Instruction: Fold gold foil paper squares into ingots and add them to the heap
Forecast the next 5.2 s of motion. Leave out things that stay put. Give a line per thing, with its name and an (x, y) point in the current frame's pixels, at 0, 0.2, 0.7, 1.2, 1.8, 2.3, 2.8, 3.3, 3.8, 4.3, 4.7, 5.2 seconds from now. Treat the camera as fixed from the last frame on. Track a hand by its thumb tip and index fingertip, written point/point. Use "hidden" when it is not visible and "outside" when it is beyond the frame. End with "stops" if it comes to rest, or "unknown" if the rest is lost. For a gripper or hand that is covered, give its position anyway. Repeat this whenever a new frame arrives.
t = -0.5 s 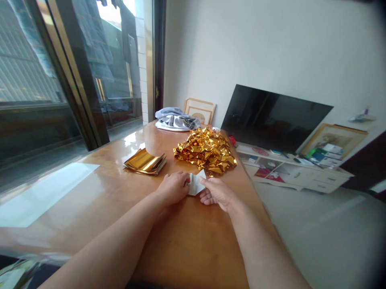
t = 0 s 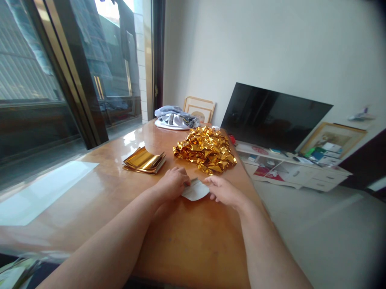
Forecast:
left hand: (184, 184)/(190, 187) (184, 186)/(191, 189) (185, 187)/(192, 189) (186, 182)/(191, 185) (196, 192)/(188, 191) (194, 183)/(186, 192) (189, 187)/(184, 194) (189, 184)/(185, 185) (187, 189)/(182, 190) (182, 188)/(184, 185) stops
right hand: (206, 187)/(203, 184) (210, 195)/(202, 190) (206, 198)/(201, 199) (205, 199)/(200, 199) (202, 195)/(200, 195) (203, 184)/(198, 187) (203, 188)/(207, 196) (203, 188)/(206, 194) (202, 192)/(208, 197) (202, 191)/(209, 198) (204, 190)/(205, 191) (204, 194)/(200, 196)

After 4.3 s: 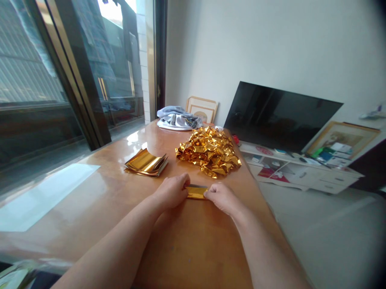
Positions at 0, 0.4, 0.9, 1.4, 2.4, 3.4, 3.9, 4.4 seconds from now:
left hand: (185, 192)/(187, 188) (186, 191)/(188, 189) (184, 190)/(186, 187) (184, 191)/(185, 188) (183, 189)/(184, 190) (190, 192)/(192, 194) (192, 195)/(199, 192) (192, 201)/(200, 191)
right hand: (206, 194)/(213, 202) (207, 194)/(209, 194) (207, 198)/(204, 200) (207, 204)/(205, 194) (207, 207)/(206, 196) (205, 213)/(207, 195) (204, 219)/(205, 194) (207, 203)/(211, 187)

